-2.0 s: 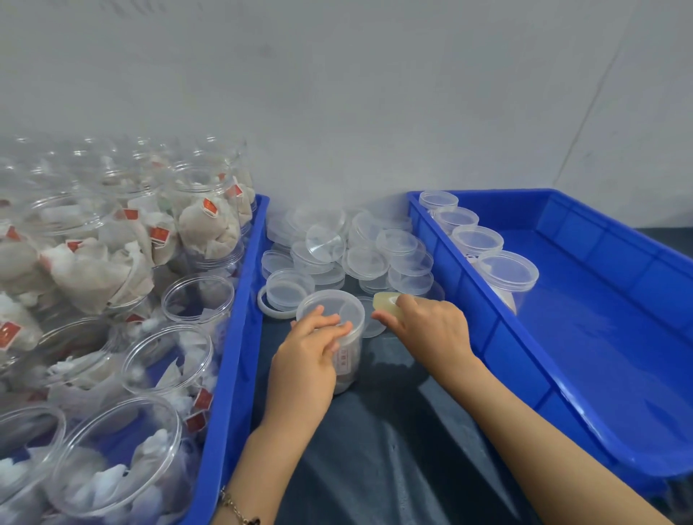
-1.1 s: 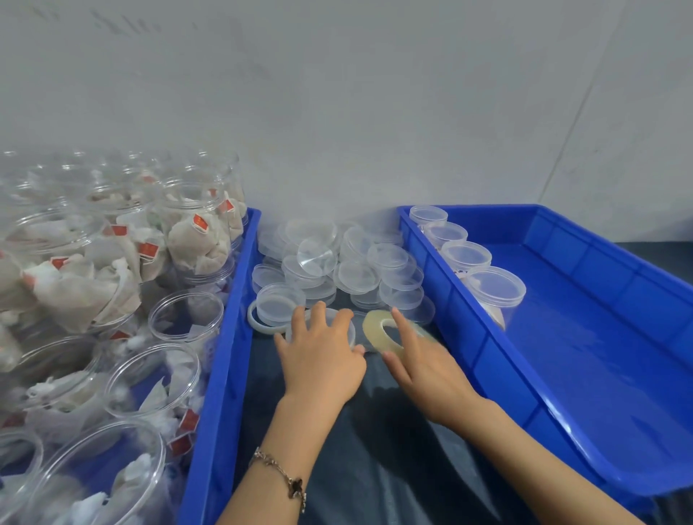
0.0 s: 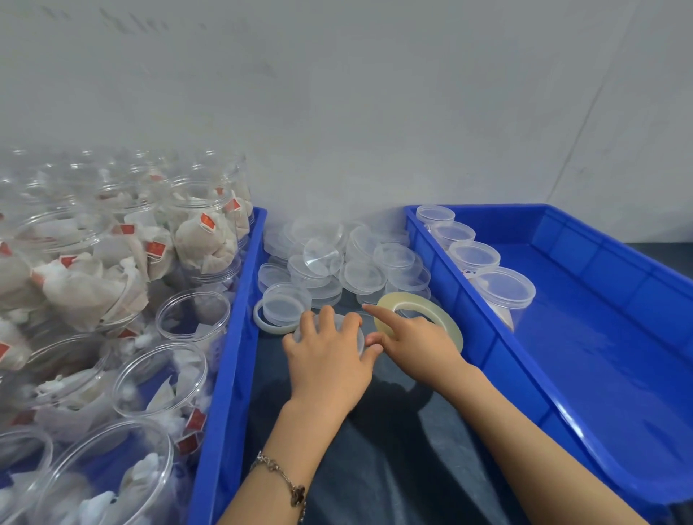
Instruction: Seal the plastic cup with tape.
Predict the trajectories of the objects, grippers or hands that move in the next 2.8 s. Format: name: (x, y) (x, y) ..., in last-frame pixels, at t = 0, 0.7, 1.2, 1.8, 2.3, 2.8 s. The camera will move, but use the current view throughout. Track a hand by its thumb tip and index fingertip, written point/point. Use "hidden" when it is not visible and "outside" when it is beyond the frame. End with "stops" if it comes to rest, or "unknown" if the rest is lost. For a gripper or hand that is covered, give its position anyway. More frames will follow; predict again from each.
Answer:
clear plastic cup with lid: (330, 355) (331, 356) (322, 353) (317, 358) (349, 390) (350, 389)
roll of clear tape: (419, 323) (431, 328) (402, 313) (391, 312) (388, 273) (432, 384)
left hand: (380, 338)/(355, 313) (372, 338)/(348, 301) (354, 326)/(337, 309) (347, 336)/(333, 320) (388, 376)/(372, 351) (383, 327)/(363, 315)
right hand: (368, 328)/(364, 298) (373, 335)/(370, 302) (356, 315)/(349, 295) (346, 309)/(344, 301) (365, 273)/(372, 241) (380, 391)/(396, 373)

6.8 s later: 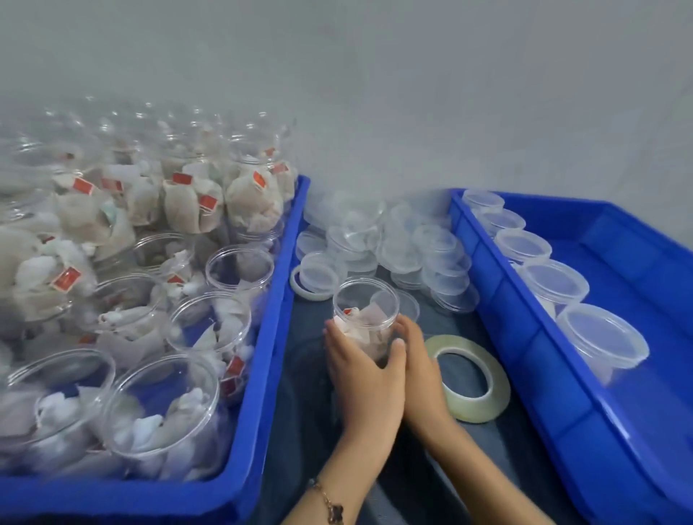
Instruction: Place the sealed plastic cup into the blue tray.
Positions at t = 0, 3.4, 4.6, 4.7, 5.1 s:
roll of clear tape: (463, 377) (463, 377) (463, 387) (463, 388) (459, 394)
translucent round plastic lid: (398, 306) (359, 306) (364, 299) stops
left hand: (399, 337)/(329, 313) (375, 338)/(336, 291) (415, 395)/(423, 390) (410, 394)/(420, 388) (392, 393)/(387, 404)
right hand: (384, 340)/(384, 313) (344, 282)/(356, 250) (439, 400)/(452, 407) (436, 400)/(451, 409) (423, 413)/(448, 425)

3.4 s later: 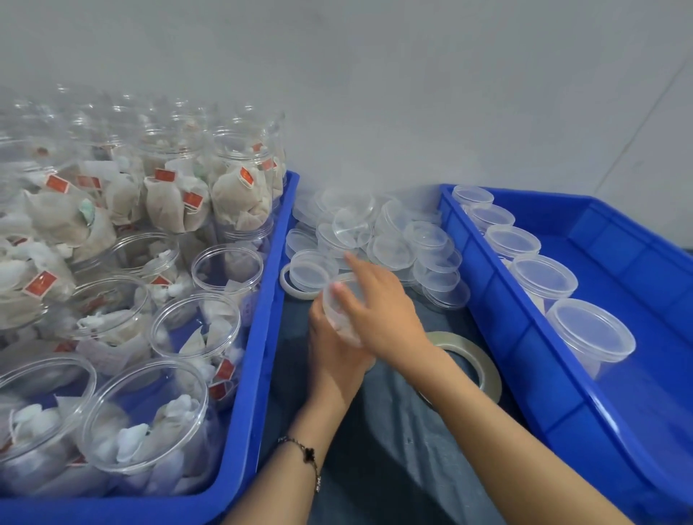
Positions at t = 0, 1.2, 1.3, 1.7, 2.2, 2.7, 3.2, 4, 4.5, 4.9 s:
roll of clear tape: (457, 370) (456, 384) (456, 385) (452, 391) (447, 376) (464, 322) (466, 321) (459, 314) stops
left hand: (367, 337)/(328, 290) (409, 393)/(417, 389) (404, 392)/(414, 386) (386, 392)/(380, 403) (345, 356)/(338, 372) (336, 331)/(332, 347) (337, 333)/(334, 348) (340, 328)/(327, 341) (336, 325)/(338, 299) (359, 306)/(344, 275)
right hand: (335, 281)/(348, 248) (433, 397)/(445, 404) (430, 398)/(444, 406) (417, 411)/(441, 422) (437, 376)/(471, 401) (429, 325)/(469, 348) (432, 324)/(473, 351) (432, 315)/(466, 345) (430, 311)/(465, 337) (428, 317)/(465, 343)

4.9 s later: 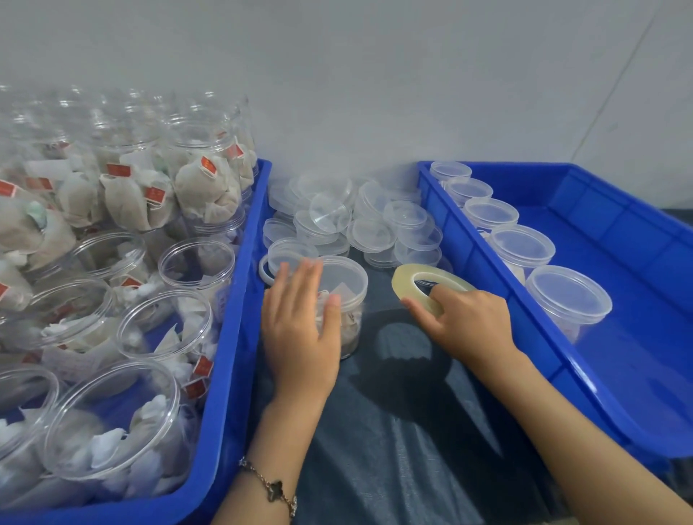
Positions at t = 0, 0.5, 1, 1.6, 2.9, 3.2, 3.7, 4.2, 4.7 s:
roll of clear tape: (435, 290) (443, 290) (414, 265) (396, 258) (473, 302) (450, 278) (415, 287) (443, 298) (421, 266)
clear plastic cup of tea bags: (336, 311) (348, 313) (354, 316) (354, 311) (336, 320) (339, 320) (332, 311) stops
translucent round plastic lid: (334, 281) (347, 283) (352, 286) (356, 288) (332, 288) (335, 289) (329, 282) stops
left hand: (334, 290)/(317, 260) (350, 313)/(360, 287) (337, 320)/(361, 294) (391, 330)/(361, 301) (329, 319)/(353, 283) (330, 320)/(358, 286) (308, 329)/(337, 282) (384, 305)/(354, 247) (387, 315)/(362, 253)
right hand: (405, 295)/(445, 318) (441, 304)/(448, 297) (414, 271)/(411, 257) (396, 289)/(402, 278) (426, 304)/(467, 324) (403, 272)/(436, 289) (374, 274)/(401, 291) (394, 302)/(423, 297) (414, 273)/(416, 265)

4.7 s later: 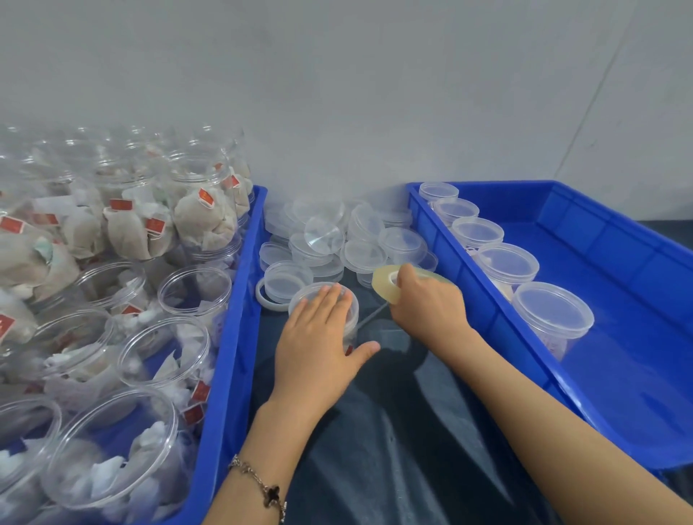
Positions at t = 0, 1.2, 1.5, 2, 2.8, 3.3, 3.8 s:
roll of clear tape: (412, 286) (383, 299) (404, 316) (411, 297) (381, 270) (391, 299) (402, 341)
clear plastic cup of tea bags: (325, 332) (336, 321) (335, 319) (328, 327) (325, 345) (348, 368) (350, 378)
translucent round plastic lid: (323, 307) (334, 297) (332, 294) (326, 301) (322, 320) (348, 340) (349, 347)
left hand: (378, 335)/(352, 276) (392, 298)/(361, 264) (386, 301)/(360, 267) (375, 315)/(358, 283) (371, 328)/(355, 304) (383, 321)/(370, 311) (336, 333)/(294, 312)
right hand: (405, 293)/(407, 285) (367, 312)/(369, 256) (379, 328)/(364, 289) (364, 306)/(359, 275) (370, 269)/(356, 248) (365, 304)/(369, 292) (413, 357)/(404, 319)

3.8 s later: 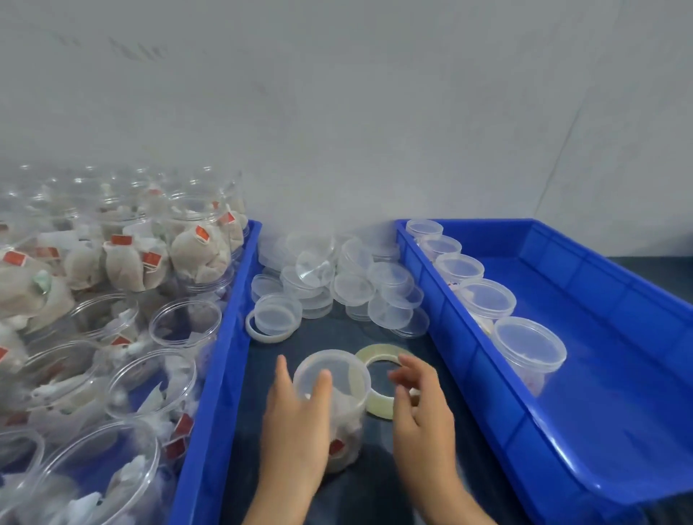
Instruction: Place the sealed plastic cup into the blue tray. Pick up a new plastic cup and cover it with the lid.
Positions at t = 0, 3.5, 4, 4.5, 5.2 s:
clear plastic cup of tea bags: (332, 411) hidden (564, 417) stops
translucent round plastic lid: (332, 380) hidden (567, 405) stops
clear plastic cup of tea bags: (198, 241) (201, 223) (305, 304) (314, 354) (315, 356)
translucent round plastic lid: hidden hidden hidden (349, 287) (333, 290)
left hand: (319, 366)/(281, 344) (236, 216)/(175, 233) (338, 294)/(283, 307) (339, 362)/(276, 334) (338, 373)/(283, 342)

